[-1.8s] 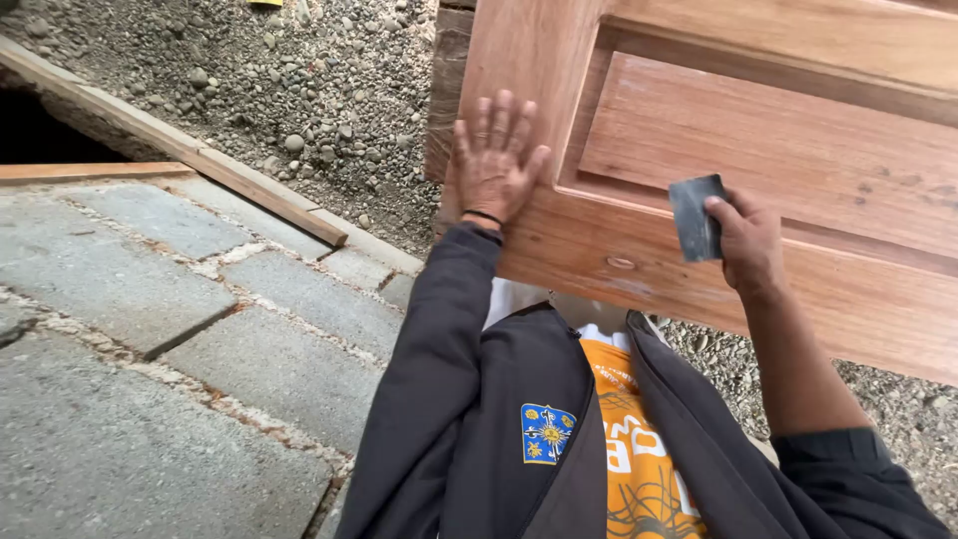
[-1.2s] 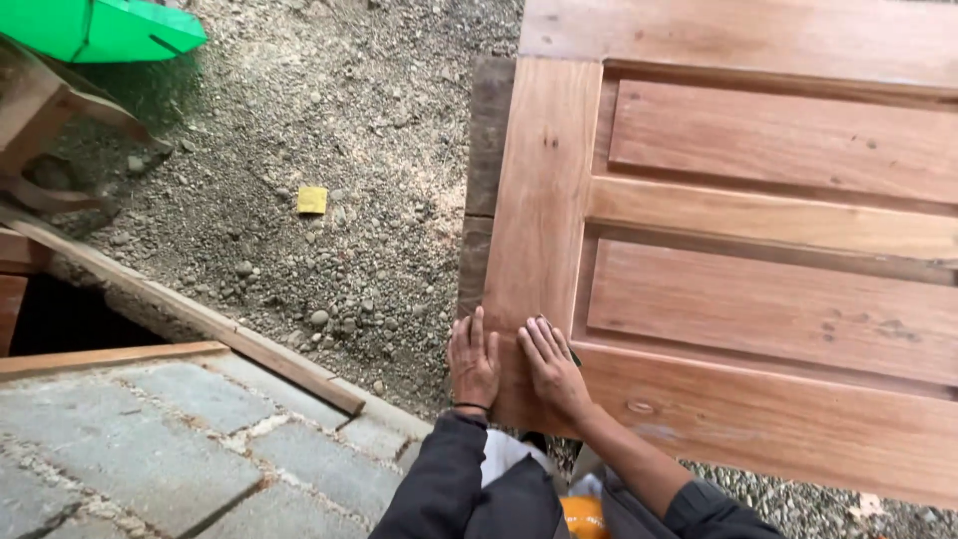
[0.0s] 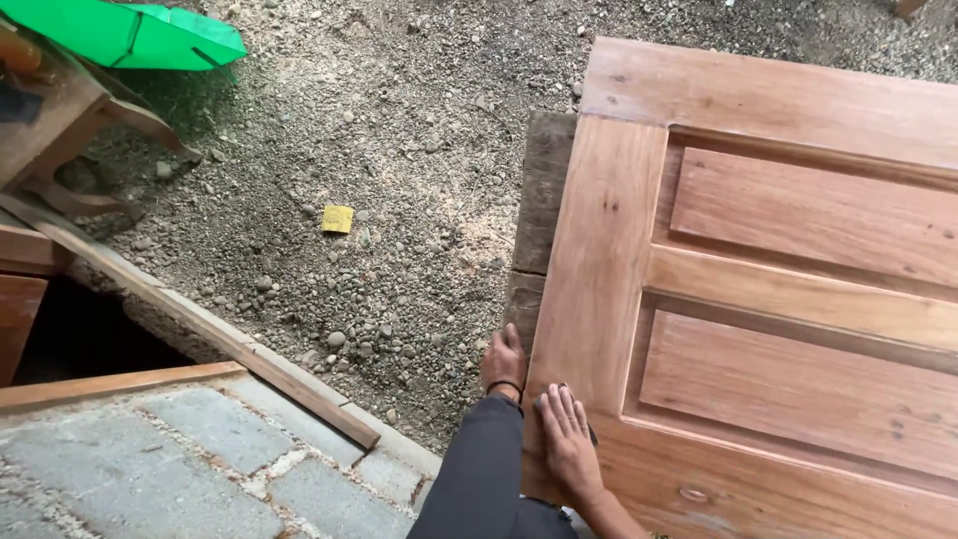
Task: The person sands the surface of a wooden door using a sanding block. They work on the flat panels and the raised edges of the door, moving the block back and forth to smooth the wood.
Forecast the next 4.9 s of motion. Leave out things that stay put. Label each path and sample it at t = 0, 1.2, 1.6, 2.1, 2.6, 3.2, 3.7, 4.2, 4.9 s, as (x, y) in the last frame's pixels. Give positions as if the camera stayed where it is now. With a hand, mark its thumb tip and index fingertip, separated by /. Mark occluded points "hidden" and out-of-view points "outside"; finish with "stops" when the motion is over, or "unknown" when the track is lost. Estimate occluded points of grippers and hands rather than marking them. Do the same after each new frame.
dark gray sanding block: (566, 419) (597, 140) (571, 255) (603, 251) (641, 157) (649, 144) (584, 389) (540, 407) (541, 362)
left hand: (513, 324)/(509, 340) (509, 305)/(504, 327) (513, 267)/(505, 282) (516, 261)/(509, 281) (513, 266)/(507, 282) (515, 265)/(508, 282) (521, 271)/(508, 284) (508, 323)/(502, 339) (507, 323)/(502, 339)
right hand: (552, 432)/(541, 399) (578, 137)/(579, 120) (556, 266)/(555, 234) (590, 255)/(591, 226) (630, 158)/(633, 129) (638, 148)/(639, 126) (576, 401)/(569, 365) (532, 419)/(523, 388) (530, 369)/(524, 340)

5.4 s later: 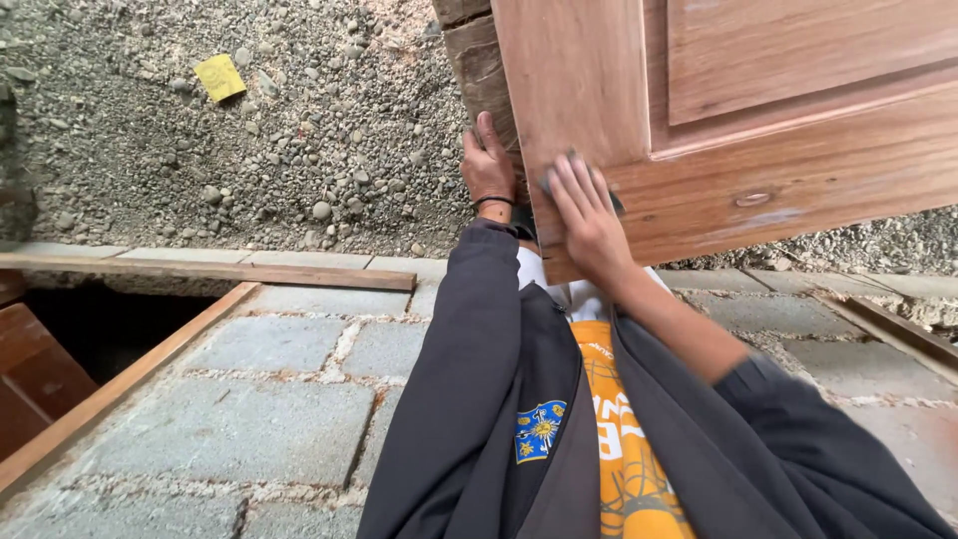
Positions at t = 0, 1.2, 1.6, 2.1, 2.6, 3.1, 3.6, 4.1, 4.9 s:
dark gray sanding block: (579, 192) (643, 193) (639, 172) (637, 187) (608, 194) (552, 200) (604, 187) (685, 211) (586, 254)
left hand: (484, 113)/(488, 138) (491, 112)/(492, 135) (487, 115)/(486, 134) (497, 197)/(494, 193) (524, 251)/(533, 242) (521, 255)/(545, 243) (522, 256)/(539, 237) (530, 256)/(542, 237) (517, 283)/(540, 245)
right hand: (575, 207)/(549, 176) (634, 209)/(622, 172) (637, 189)/(608, 155) (655, 215)/(604, 199) (621, 215)/(579, 211) (546, 234)/(519, 213) (615, 204)/(574, 198) (674, 249)/(656, 227) (584, 283)/(557, 269)

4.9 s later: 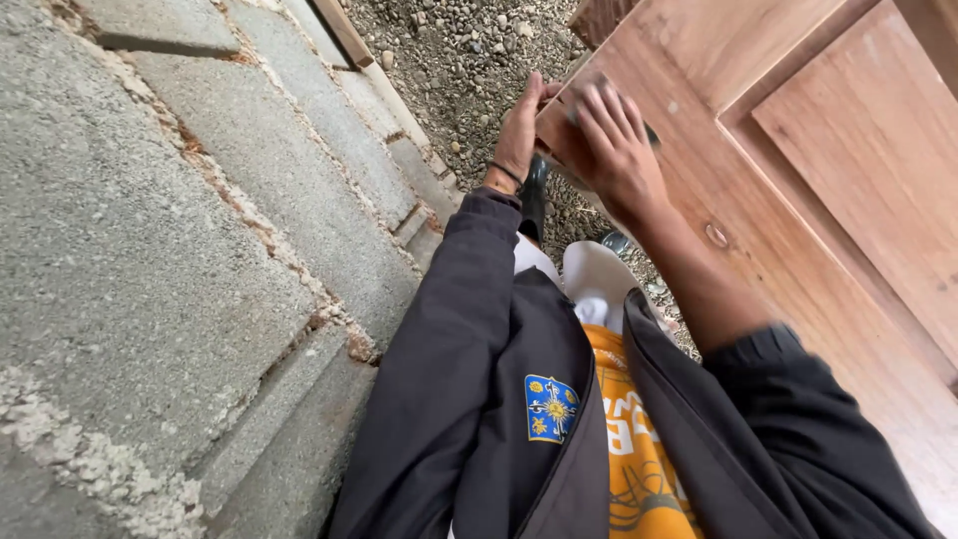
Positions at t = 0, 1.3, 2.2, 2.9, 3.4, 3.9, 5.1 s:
dark gray sanding block: (611, 120) (671, 249) (650, 184) (658, 181) (804, 319) (787, 266) (807, 257)
left hand: (533, 76)/(569, 88) (495, 90)/(562, 89) (585, 65)/(576, 94) (573, 61)/(563, 73) (567, 50)/(562, 62) (565, 48)/(555, 66) (560, 56)/(547, 71)
right hand: (573, 149)/(578, 104) (659, 267)/(641, 240) (641, 216)/(627, 171) (642, 209)/(635, 155) (788, 337)/(796, 303) (756, 270)/(758, 242) (780, 262)/(804, 224)

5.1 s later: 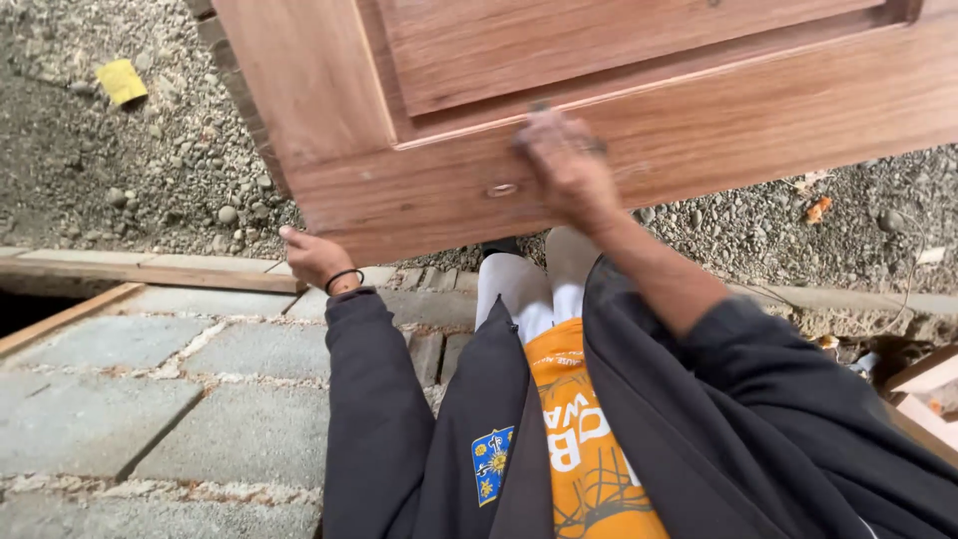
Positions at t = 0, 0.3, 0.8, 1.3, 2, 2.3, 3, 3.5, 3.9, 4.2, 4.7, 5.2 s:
dark gray sanding block: (555, 139) (724, 101) (871, 75) (692, 102) (934, 70) (647, 150) (630, 173) (741, 140) (913, 126) (660, 203) (761, 188) (742, 179)
left hand: (284, 231)/(304, 232) (341, 188)/(294, 197) (518, 186)/(438, 159) (510, 188)/(433, 158) (488, 146)/(423, 134) (490, 139)/(428, 129) (482, 143)/(422, 133) (485, 144)/(427, 134) (495, 143)/(439, 134) (493, 144)/(436, 134) (408, 195)/(356, 187) (371, 212)/(318, 216)
right hand: (547, 162)/(519, 130) (706, 114)/(719, 77) (866, 83)/(877, 57) (682, 127)/(665, 84) (926, 86)/(940, 31) (636, 176)/(627, 132) (618, 199)/(602, 162) (723, 171)/(716, 138) (884, 142)/(876, 111) (641, 219)/(638, 192) (749, 211)/(725, 182) (723, 202)/(720, 169)

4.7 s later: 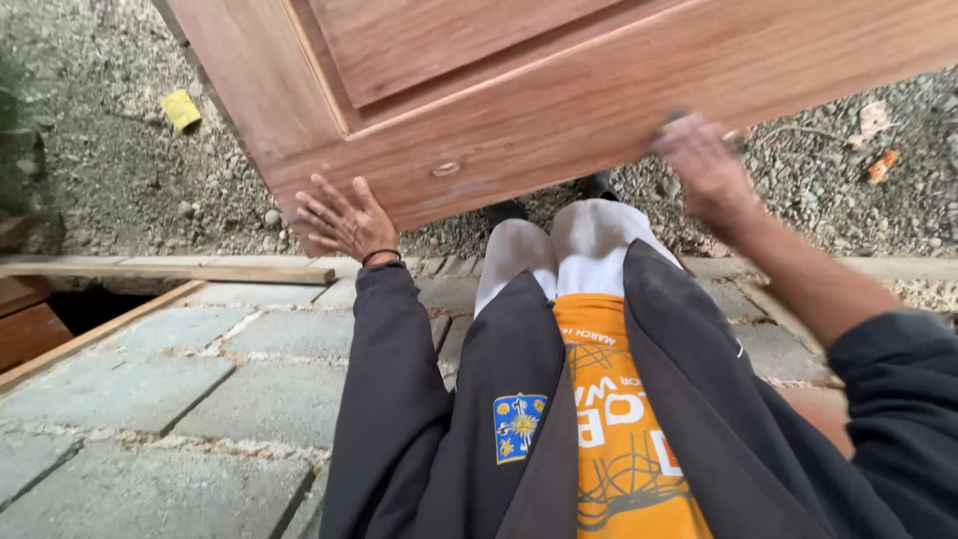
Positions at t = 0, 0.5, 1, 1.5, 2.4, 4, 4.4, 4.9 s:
dark gray sanding block: (693, 139) (673, 132) (525, 168) (610, 97) (324, 184) outside outside outside
left hand: (359, 180)/(313, 176) (328, 198)/(284, 205) (472, 179)/(433, 155) (444, 146)/(389, 138) (273, 196)/(280, 196) outside outside outside
right hand: (686, 165)/(654, 137) (663, 159)/(642, 124) (531, 186)/(498, 167) (597, 124)/(589, 83) (330, 211)/(296, 192) outside (833, 6)/outside (804, 35)/outside

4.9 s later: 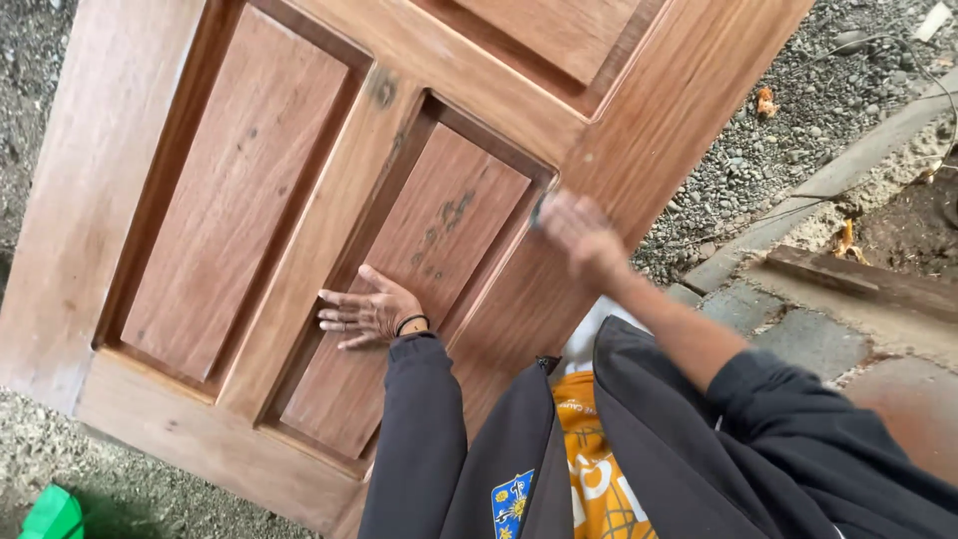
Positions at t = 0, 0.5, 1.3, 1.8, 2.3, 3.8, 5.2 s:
dark gray sanding block: (563, 216) (574, 193) (626, 130) (700, 81) (719, 117) (697, 82) (646, 87)
right hand: (574, 237)/(547, 210) (583, 216)/(554, 184) (635, 162)/(619, 120) (690, 125)/(680, 86) (702, 169)/(694, 128) (701, 105)/(686, 75) (666, 109)/(633, 64)

